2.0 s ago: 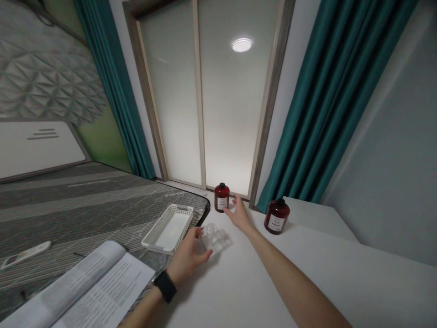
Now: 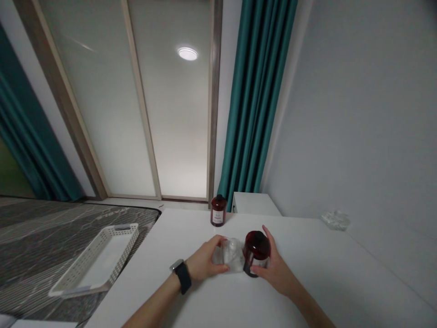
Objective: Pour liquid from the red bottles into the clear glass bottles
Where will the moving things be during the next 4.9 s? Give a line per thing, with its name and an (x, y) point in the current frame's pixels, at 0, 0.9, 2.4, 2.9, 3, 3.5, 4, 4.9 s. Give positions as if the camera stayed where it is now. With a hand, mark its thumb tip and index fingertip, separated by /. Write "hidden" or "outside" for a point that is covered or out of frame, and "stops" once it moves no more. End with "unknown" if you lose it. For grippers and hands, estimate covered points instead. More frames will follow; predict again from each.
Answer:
red bottle with white label: (256, 254) (256, 255) (261, 240) (261, 240) (261, 240) (261, 240) (261, 240) (256, 253)
red bottle with white label: (218, 211) (216, 212) (170, 205) stops
left hand: (227, 271)/(228, 242) (218, 217)/(213, 203) (165, 231)/(169, 220) (167, 229)/(169, 220) (166, 229)/(168, 221) (172, 229)/(174, 231) (205, 257)/(213, 232) (225, 267)/(225, 237)
right hand: (253, 264)/(263, 227) (264, 257)/(265, 239) (167, 206)/(170, 193) (165, 205)/(171, 191) (164, 205)/(173, 188) (176, 217)/(180, 200) (234, 232)/(227, 224) (251, 253)/(263, 227)

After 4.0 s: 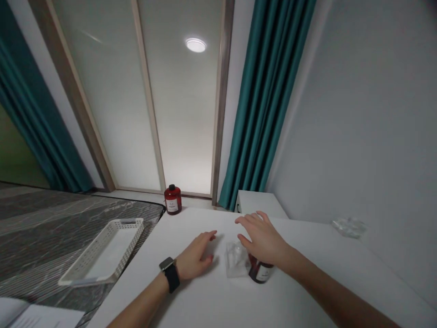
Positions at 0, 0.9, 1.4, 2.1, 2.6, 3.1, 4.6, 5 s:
red bottle with white label: (260, 269) (262, 258) (261, 257) (260, 250) (263, 246) stops
clear glass bottle: (238, 260) (234, 259) (230, 258) (231, 264) (238, 263) (238, 271) (237, 278) (232, 271)
white pump dispenser top: (238, 251) (237, 249) (233, 250) (234, 254) (247, 267) (250, 276) (250, 272) (245, 266)
black bottle cap: (264, 250) (265, 244) (265, 240) (263, 233) stops
left hand: (208, 258)/(218, 233) (229, 270)/(230, 239) (225, 271)/(225, 242) (226, 277)/(226, 250) (237, 272)/(234, 251) (238, 286)/(240, 258) (241, 297)/(238, 260) (237, 287)/(234, 256)
right hand: (240, 235)/(233, 226) (257, 258)/(271, 232) (257, 256)/(272, 232) (258, 249)/(268, 230) (246, 272)/(247, 258) (247, 282)/(245, 274) (252, 276)/(255, 254) (243, 272)/(250, 243)

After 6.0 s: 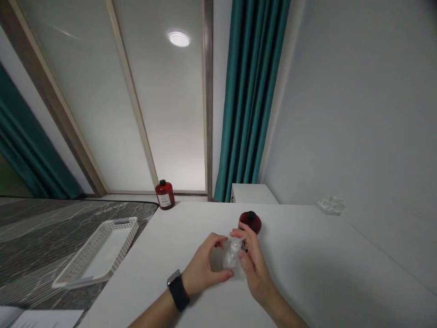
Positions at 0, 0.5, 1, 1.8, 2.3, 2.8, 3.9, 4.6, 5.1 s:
clear glass bottle: (228, 257) (228, 255) (227, 254) (228, 254) (224, 251) (223, 249) (218, 247) (215, 245) (221, 250)
white pump dispenser top: (235, 246) (237, 244) (238, 246) (238, 246) (235, 245) (235, 244) (247, 238) (239, 246) (271, 234)
left hand: (234, 273)/(230, 243) (233, 269)/(228, 238) (232, 270)/(227, 238) (233, 269)/(226, 238) (227, 266)/(224, 235) (229, 261)/(222, 232) (219, 255)/(216, 231) (215, 247)/(213, 226) (218, 258)/(218, 237)
right hand: (239, 249)/(241, 226) (237, 246)/(247, 222) (234, 249)/(243, 225) (238, 247)/(243, 227) (236, 251)/(241, 226) (234, 256)/(241, 228) (249, 241)/(251, 237) (238, 248)/(239, 239) (272, 243)/(276, 227)

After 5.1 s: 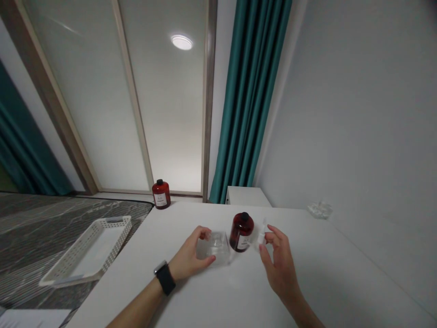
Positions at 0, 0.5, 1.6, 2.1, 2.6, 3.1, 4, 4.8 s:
red bottle with white label: (241, 232) (241, 232) (241, 231) (217, 220) (198, 227) (198, 228) (198, 236) (200, 239)
clear glass bottle: (214, 249) (222, 256) (223, 257) (223, 257) (223, 257) (224, 255) (227, 245) (213, 248)
black bottle cap: (244, 217) (244, 217) (243, 216) (220, 205) (201, 212) (201, 213) (201, 220) (210, 232)
left hand: (211, 257)/(211, 237) (215, 266)/(217, 245) (207, 238)/(212, 231) (198, 230)/(198, 219) (201, 234)/(195, 212) (204, 233)/(195, 214) (205, 244)/(199, 222) (212, 254)/(203, 229)
right hand: (262, 243)/(266, 228) (264, 239)/(262, 223) (244, 228)/(253, 208) (219, 217)/(225, 196) (212, 225)/(211, 207) (231, 267)/(227, 228) (235, 238)/(231, 228) (210, 234)/(208, 232)

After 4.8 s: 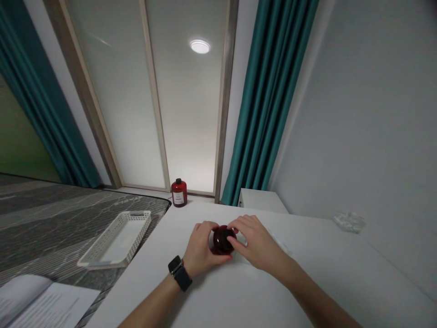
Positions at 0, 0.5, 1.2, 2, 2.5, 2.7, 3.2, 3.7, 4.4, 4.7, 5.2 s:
right hand: (229, 236)/(227, 234) (230, 238)/(232, 237) (229, 240)/(235, 234) (225, 240)/(233, 238) (230, 248)/(231, 240) (235, 242)/(227, 234) (231, 240)/(225, 231) (232, 237)/(224, 229) (233, 238)/(226, 219) (232, 238)/(229, 221) (232, 243)/(232, 226)

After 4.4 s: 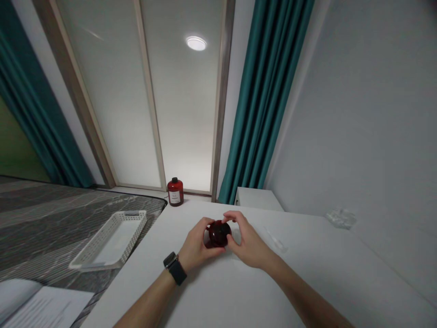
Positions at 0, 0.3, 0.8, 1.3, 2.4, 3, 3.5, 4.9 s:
red bottle with white label: (216, 234) (217, 236) (219, 238) (220, 241) (219, 246) (219, 247) (218, 248) (228, 254)
black bottle cap: (225, 230) (227, 232) (228, 236) (230, 237) (232, 233) (254, 232) (268, 238) (263, 242)
left hand: (223, 248)/(217, 226) (225, 249)/(219, 227) (224, 250)/(220, 230) (226, 251)/(223, 231) (224, 255)/(220, 231) (222, 252)/(218, 231) (220, 249)/(217, 230) (232, 257)/(226, 233)
right hand: (230, 236)/(223, 218) (229, 236)/(226, 220) (229, 241)/(229, 224) (228, 243)/(229, 227) (233, 238)/(233, 237) (257, 230)/(254, 229) (265, 238)/(265, 236) (236, 270)/(243, 241)

